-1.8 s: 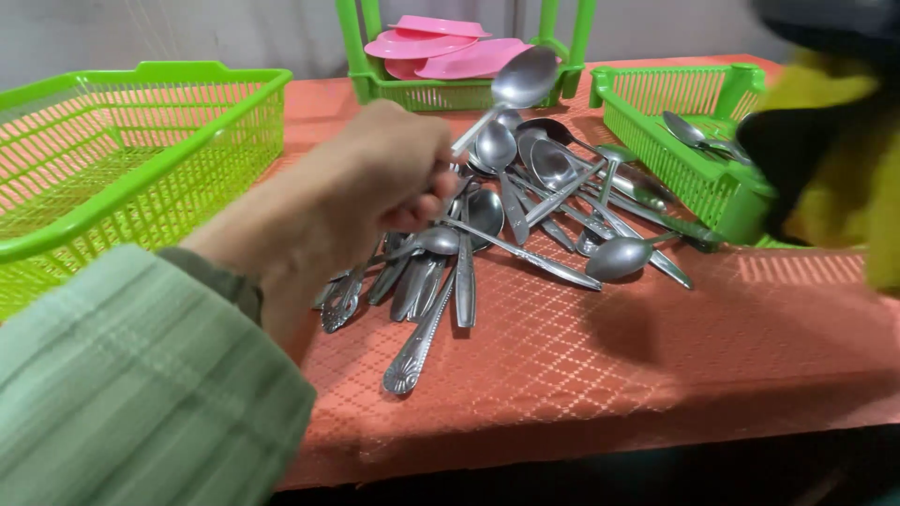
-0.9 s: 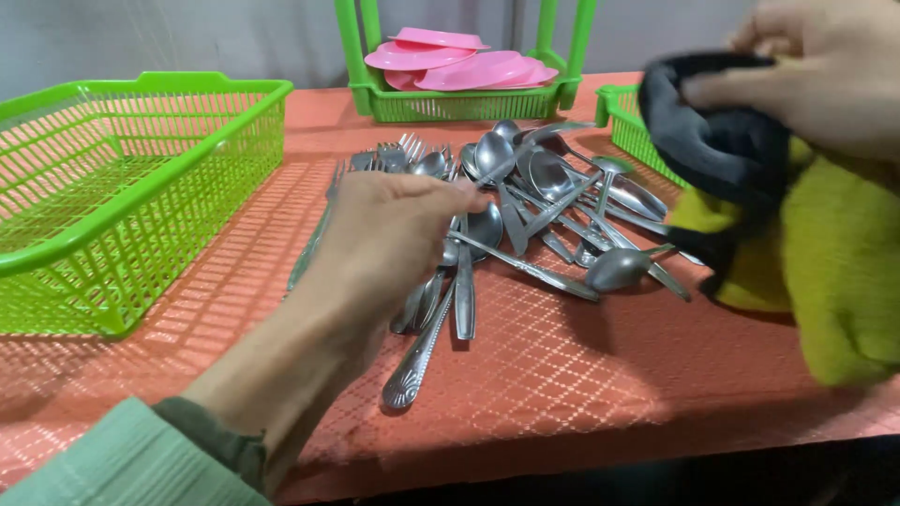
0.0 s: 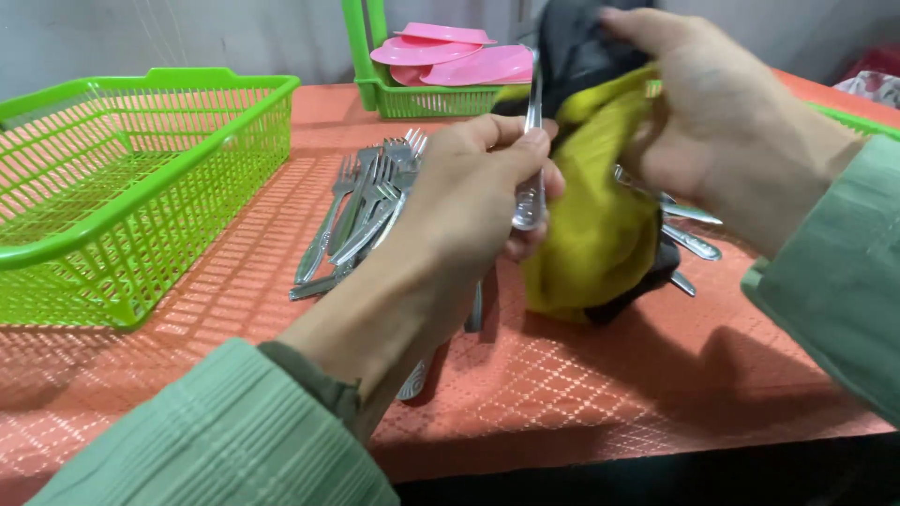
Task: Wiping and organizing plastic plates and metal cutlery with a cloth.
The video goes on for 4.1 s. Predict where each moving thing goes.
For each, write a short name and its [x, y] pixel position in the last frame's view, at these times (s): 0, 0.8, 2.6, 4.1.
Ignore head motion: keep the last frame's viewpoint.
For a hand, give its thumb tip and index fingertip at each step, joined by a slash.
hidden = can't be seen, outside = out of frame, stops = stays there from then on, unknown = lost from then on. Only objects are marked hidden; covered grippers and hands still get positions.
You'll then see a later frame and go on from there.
yellow and grey cloth: [598, 176] [629, 204] hidden [620, 218]
metal tablespoon: [533, 134] [544, 168] hidden hidden
spoon with embossed handle: hidden hidden [424, 135] [541, 204]
left hand: [542, 127]/[558, 141] [480, 100]/[499, 117] [436, 105]/[445, 121] [512, 141]/[550, 169]
right hand: [609, 10]/[575, 31] [551, 145]/[515, 117] unknown

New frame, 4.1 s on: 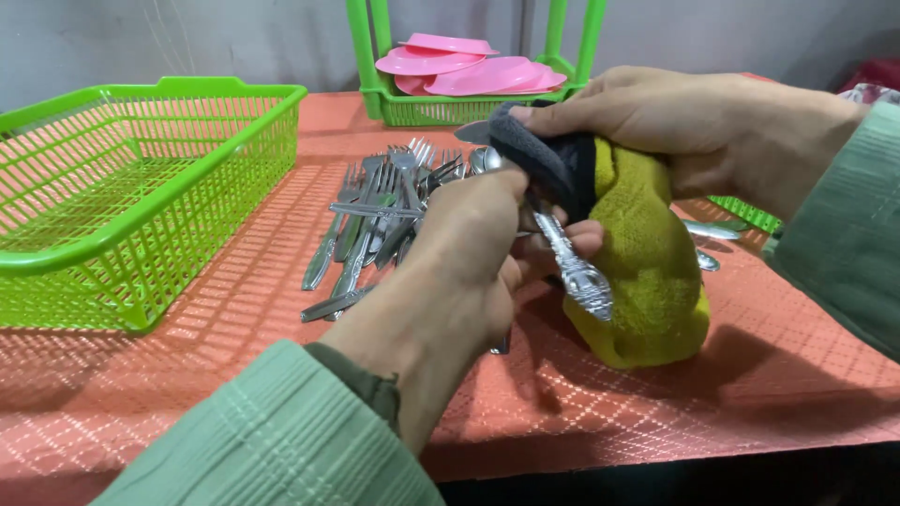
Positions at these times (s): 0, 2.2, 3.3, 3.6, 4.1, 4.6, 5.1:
yellow and grey cloth: [619, 232] [854, 296] [671, 220] [687, 212] [667, 250] [693, 274] [722, 266]
metal fork: hidden hidden [462, 252] [501, 204] [542, 191] [504, 172] [214, 62]
left hand: [514, 156]/[551, 184] [475, 222]/[470, 226] [488, 197]/[504, 203] [501, 189]/[515, 190] [511, 163]/[509, 161] [444, 123]/[451, 138] [239, 27]/[239, 49]
right hand: [528, 109]/[519, 150] [809, 295]/[792, 257] [564, 88]/[577, 45] [602, 86]/[601, 77] [519, 140]/[519, 170] [539, 204]/[545, 241] [580, 181]/[582, 222]

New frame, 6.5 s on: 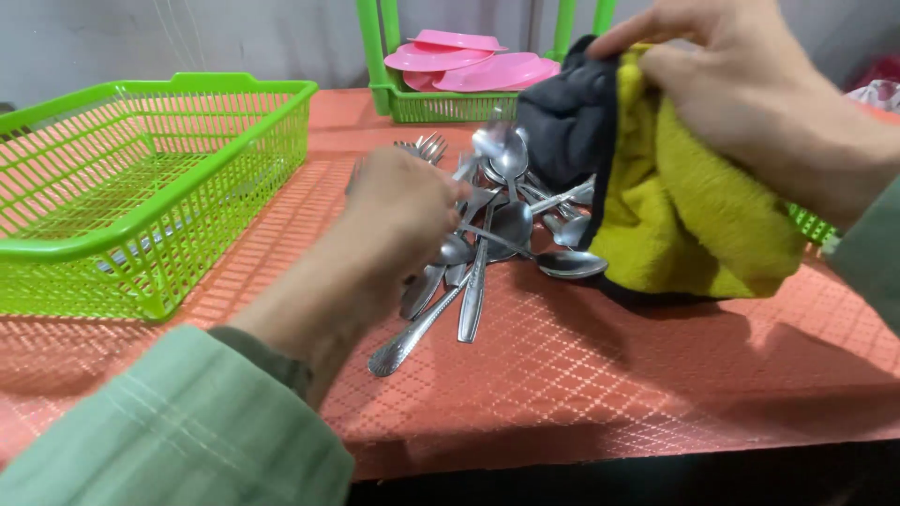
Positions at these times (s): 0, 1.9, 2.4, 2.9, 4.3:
yellow and grey cloth: [661, 190] [650, 235] [691, 228] [719, 223] [666, 207]
metal fork: [471, 176] [444, 115] [331, 160] [200, 211] [200, 211]
small metal spoon: [386, 262] [386, 262] [386, 262] [388, 264] [500, 180]
left hand: [454, 186]/[473, 197] [395, 61]/[399, 84] [238, 101]/[214, 96] [378, 269]/[388, 261] [498, 193]/[523, 197]
right hand: [641, 63]/[597, 63] [573, 187]/[598, 156] unknown

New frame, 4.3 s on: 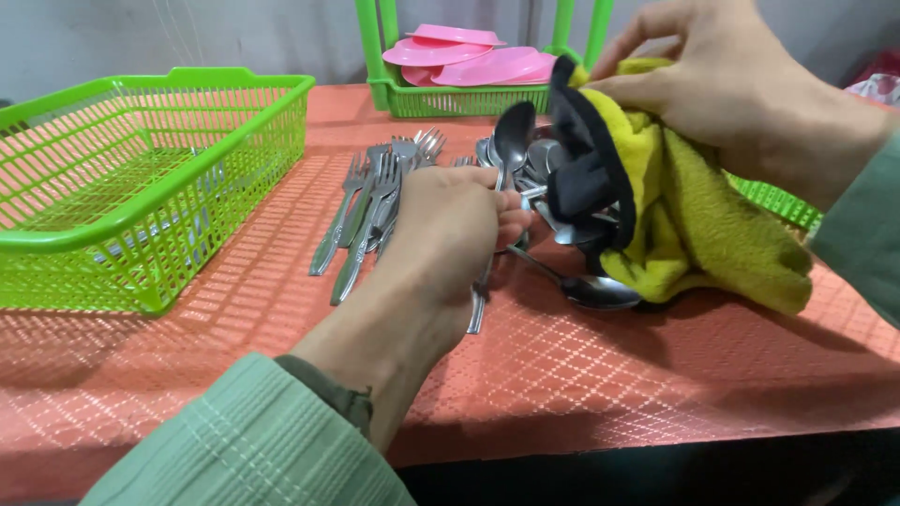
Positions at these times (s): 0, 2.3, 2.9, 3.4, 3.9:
yellow and grey cloth: [668, 204] [673, 100] [637, 152] [617, 156] [608, 190]
small metal spoon: [502, 176] [525, 99] [492, 196] [501, 199] [557, 154]
left hand: [499, 190]/[524, 194] [530, 106]/[533, 139] [512, 191]/[520, 201] [507, 178]/[514, 161] [518, 145]/[514, 149]
right hand: [590, 86]/[598, 85] outside [582, 67]/[583, 55] [610, 45]/[604, 48] [557, 118]/[537, 131]

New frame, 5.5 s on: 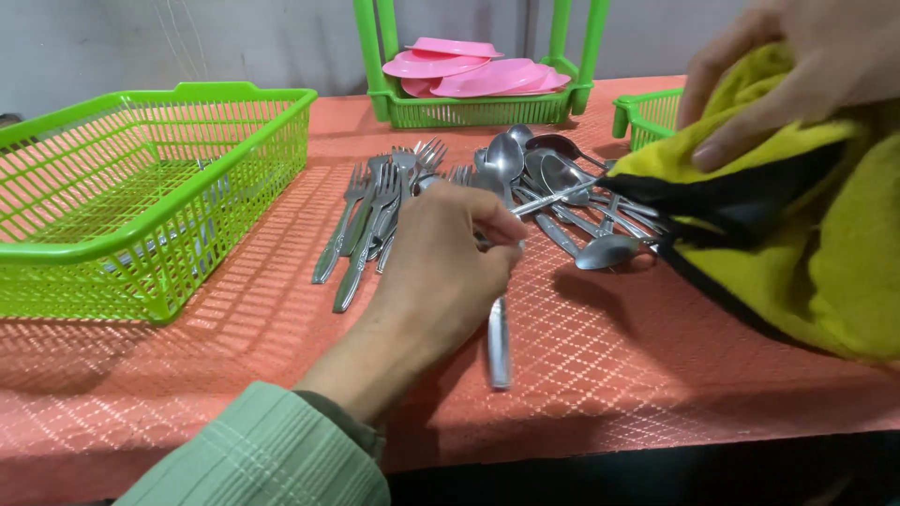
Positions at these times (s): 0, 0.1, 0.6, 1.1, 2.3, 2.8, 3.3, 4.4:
yellow and grey cloth: hidden [760, 220] [688, 234] [668, 214] [681, 250] hidden hidden [664, 214]
long plain-handled spoon: [496, 274] [501, 276] [518, 262] [532, 235] [605, 236] hidden hidden hidden
spoon with shell-pattern handle: hidden hidden hidden hidden hidden [440, 298] [453, 305] [493, 220]
left hand: [519, 241]/[517, 241] [521, 240]/[527, 236] [536, 218]/[519, 211] [540, 196]/[536, 181] [501, 133]/[516, 163] [490, 214]/[469, 229] [483, 260]/[456, 235] [500, 175]/[503, 180]

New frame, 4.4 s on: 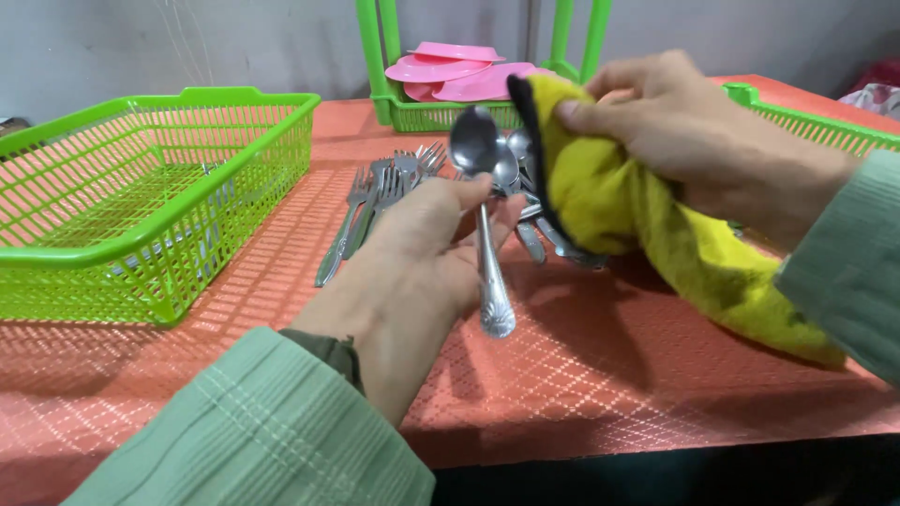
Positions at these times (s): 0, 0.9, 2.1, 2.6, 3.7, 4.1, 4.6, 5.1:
yellow and grey cloth: [654, 218] [654, 278] hidden [766, 267] [632, 251] [638, 232] [613, 244] [611, 249]
spoon with shell-pattern handle: [485, 225] [523, 222] hidden hidden hidden hidden hidden hidden
metal fork: hidden hidden [425, 222] [408, 216] [501, 218] [500, 219] [516, 210] [541, 228]
left hand: [493, 180]/[495, 185] [492, 171]/[518, 166] [425, 221]/[422, 220] [419, 223]/[410, 215] [516, 203]/[542, 215] [516, 212]/[517, 197] [517, 196]/[515, 180] [484, 151]/[481, 175]
right hand: [556, 115]/[561, 126] [531, 225]/[557, 207] unknown

